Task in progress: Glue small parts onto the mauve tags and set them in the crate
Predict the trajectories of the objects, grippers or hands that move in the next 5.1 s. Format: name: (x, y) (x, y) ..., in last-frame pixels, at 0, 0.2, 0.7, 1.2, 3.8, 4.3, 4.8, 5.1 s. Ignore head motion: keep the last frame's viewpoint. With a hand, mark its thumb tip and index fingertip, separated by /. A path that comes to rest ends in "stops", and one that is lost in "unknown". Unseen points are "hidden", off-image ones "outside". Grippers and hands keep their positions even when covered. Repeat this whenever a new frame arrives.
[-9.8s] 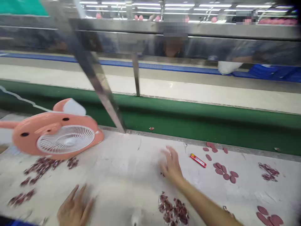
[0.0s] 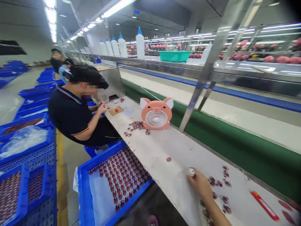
small white glue bottle: (191, 173) hidden hidden hidden hidden hidden (198, 158) (198, 158)
handful of mauve tags: hidden hidden hidden hidden hidden hidden (131, 154) (155, 146)

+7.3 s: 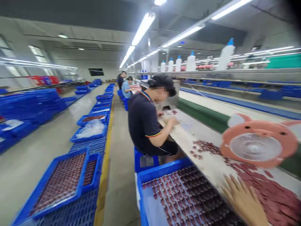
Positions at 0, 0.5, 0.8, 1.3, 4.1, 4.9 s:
handful of mauve tags: hidden hidden hidden outside (295, 215) outside

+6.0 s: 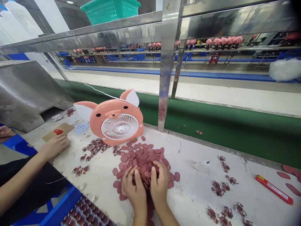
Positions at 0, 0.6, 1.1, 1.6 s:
handful of mauve tags: (146, 178) (143, 192) (137, 201) (137, 201)
left hand: (135, 172)/(137, 168) (123, 175)/(128, 167) (129, 214)/(121, 200) (134, 213)/(123, 199)
right hand: (152, 167)/(154, 162) (151, 186)/(152, 176) (140, 206)/(144, 186) (140, 173)/(141, 169)

